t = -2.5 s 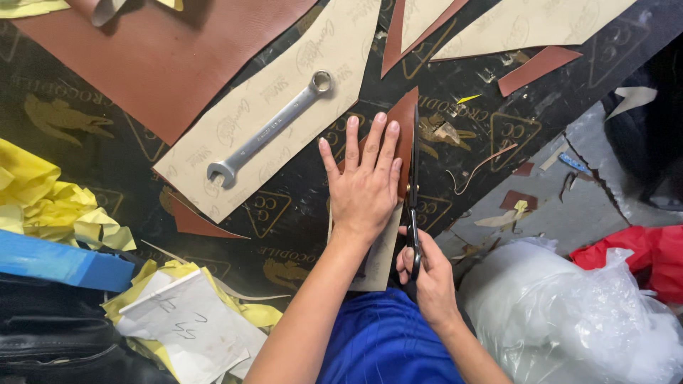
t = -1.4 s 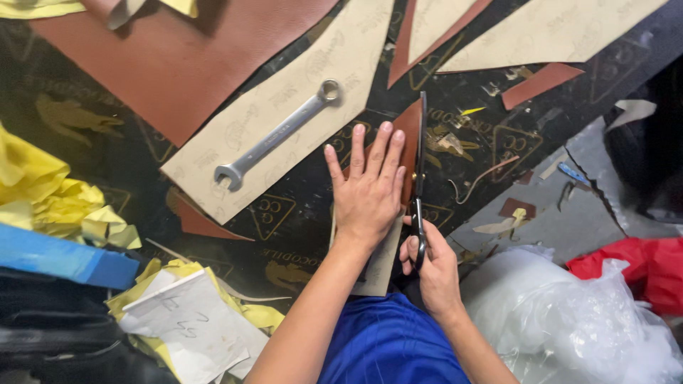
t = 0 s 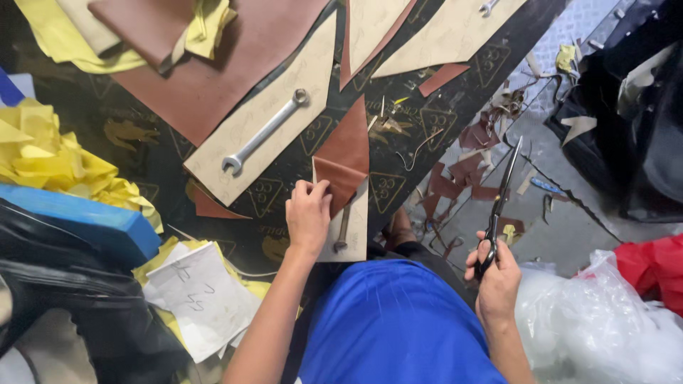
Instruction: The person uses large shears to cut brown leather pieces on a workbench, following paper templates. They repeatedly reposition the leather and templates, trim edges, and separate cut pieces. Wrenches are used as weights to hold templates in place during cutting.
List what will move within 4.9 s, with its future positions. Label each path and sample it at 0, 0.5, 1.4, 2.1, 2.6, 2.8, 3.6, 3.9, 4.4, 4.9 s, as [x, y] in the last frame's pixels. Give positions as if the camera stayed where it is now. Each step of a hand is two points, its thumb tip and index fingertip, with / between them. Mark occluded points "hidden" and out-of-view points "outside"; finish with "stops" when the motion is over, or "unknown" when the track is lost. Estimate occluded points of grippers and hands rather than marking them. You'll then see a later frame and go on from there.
large black shears: [499, 205] [506, 212] [487, 101] outside [539, 27] [540, 38] outside [503, 3] outside outside
dark rusty open-ended wrench: [344, 226] [344, 226] [345, 210] [346, 221] [379, 20] [387, 4] outside stops
left hand: [331, 197]/[326, 182] [322, 139]/[316, 126] [339, 217]/[331, 203] [340, 235]/[334, 230] [374, 43]/[373, 34] [381, 28]/[380, 14] outside outside stops
right hand: [486, 242]/[478, 235] [495, 245]/[484, 239] [485, 142]/[476, 137] outside [566, 68]/[546, 64] [568, 71]/[552, 75] [567, 14]/[542, 30] [538, 25]/[517, 35] [544, 7]/[524, 17] [539, 17]/[521, 23]

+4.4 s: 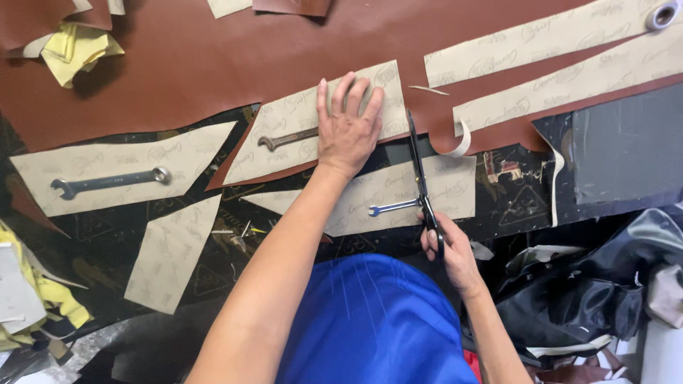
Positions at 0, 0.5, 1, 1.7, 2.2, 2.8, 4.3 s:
large black shears: [423, 189] [419, 190] [420, 186] [419, 175] [418, 160] [420, 156] [493, 58]
left hand: [378, 118]/[380, 90] [378, 119]/[379, 92] [379, 122]/[386, 85] [378, 124]/[383, 85] [382, 121]/[382, 87] [384, 126]/[383, 93] [406, 123]/[384, 111]
right hand: [429, 232]/[419, 216] [422, 237]/[415, 219] [427, 232]/[415, 217] [424, 223]/[416, 210] [421, 207]/[413, 194] [427, 208]/[418, 196] [567, 51]/[539, 55]

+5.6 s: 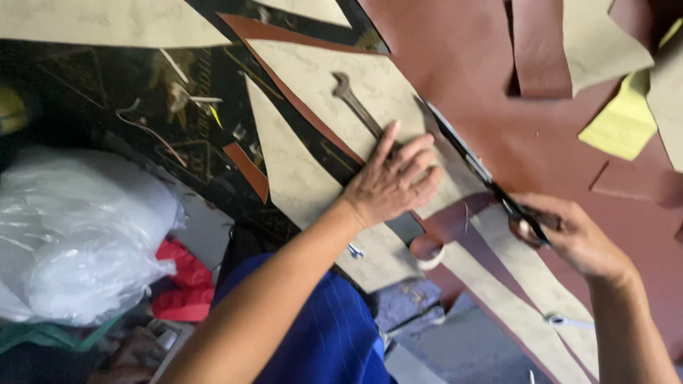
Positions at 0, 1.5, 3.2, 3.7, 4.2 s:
large black shears: [487, 179] [491, 157] [508, 195] hidden hidden
left hand: [433, 187]/[431, 169] [432, 197]/[438, 182] unknown
right hand: [516, 227]/[498, 207] [513, 216]/[488, 195] [471, 239]/[466, 223] unknown

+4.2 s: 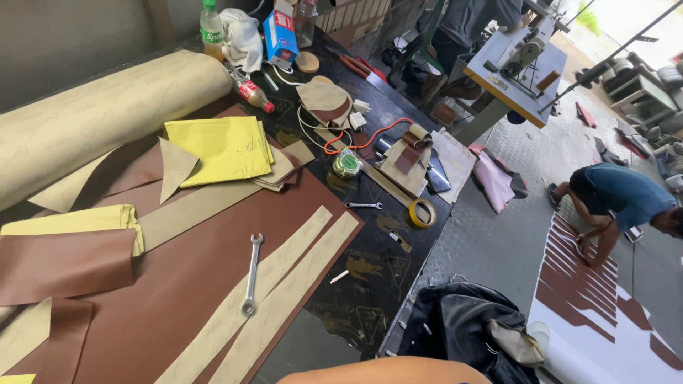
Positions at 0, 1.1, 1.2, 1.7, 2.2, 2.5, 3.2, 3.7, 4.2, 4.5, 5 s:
left hand: [234, 363]/[237, 357] outside outside outside outside outside outside outside outside outside outside
right hand: outside [265, 374]/[265, 376] [264, 369]/[265, 372] [259, 375]/[256, 375] [263, 375]/[261, 377] [263, 376]/[259, 379] outside outside outside outside outside

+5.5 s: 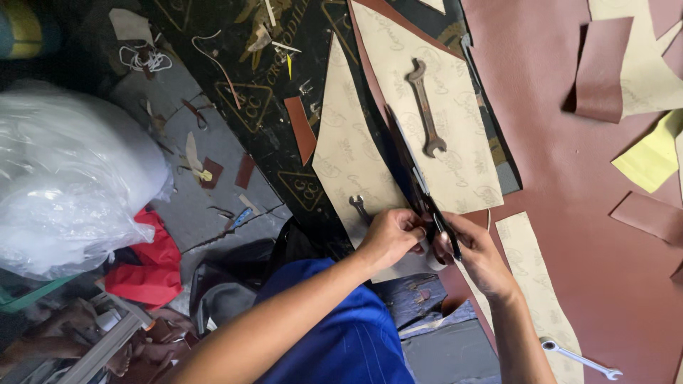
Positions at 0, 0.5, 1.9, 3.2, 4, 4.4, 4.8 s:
large black shears: [422, 183] [421, 175] [401, 152] [399, 123] [497, 152] [428, 140] [377, 97]
thin leather strip: [416, 211] [420, 218] [412, 215] [423, 212] [292, 137] hidden hidden
left hand: [425, 229]/[426, 231] [429, 237]/[426, 240] [430, 247]/[431, 244] [451, 252]/[447, 255] [211, 205]/[200, 202] [174, 186]/[177, 169] outside
right hand: [438, 238]/[427, 221] [439, 228]/[426, 214] [416, 199]/[407, 181] [417, 165]/[409, 151] [490, 201]/[467, 185] [421, 182]/[401, 161] [362, 146]/[351, 132]

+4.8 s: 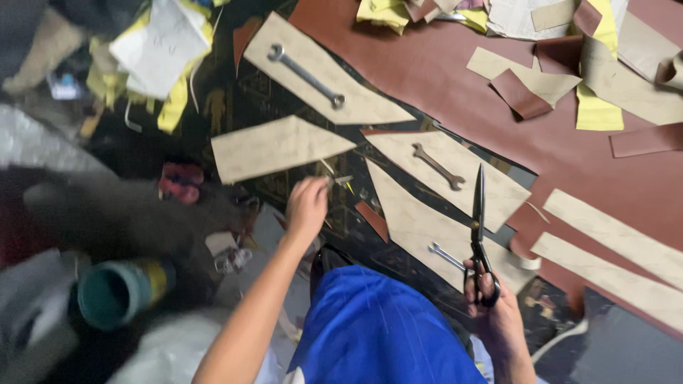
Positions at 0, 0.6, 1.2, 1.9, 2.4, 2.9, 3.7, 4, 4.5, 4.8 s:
large black shears: [477, 235] [395, 213] [343, 183] [341, 207] [349, 200] [328, 188] [328, 151] [327, 151] [335, 145] [348, 139]
beige pointed template: [448, 171] [455, 155] [461, 146] [444, 160] [433, 149] [440, 149] [435, 138] stops
brown leather panel with tapered tip: [370, 132] [398, 122] [386, 124] [388, 129] [381, 122] [366, 135] [383, 121] [386, 120] [391, 117] [396, 115]
left hand: [322, 191]/[324, 182] [376, 136]/[370, 133] [371, 126]/[365, 128] [360, 136]/[367, 129] [350, 139]/[355, 129] [349, 139]/[353, 132] [354, 131]/[358, 124] stops
right hand: [487, 275]/[466, 265] [386, 248]/[375, 237] [331, 211]/[319, 202] [328, 232]/[317, 219] [336, 233]/[324, 219] [314, 218]/[303, 206] [303, 161]/[301, 156] [300, 160]/[299, 156] [312, 153]/[310, 148] [323, 148]/[320, 144]

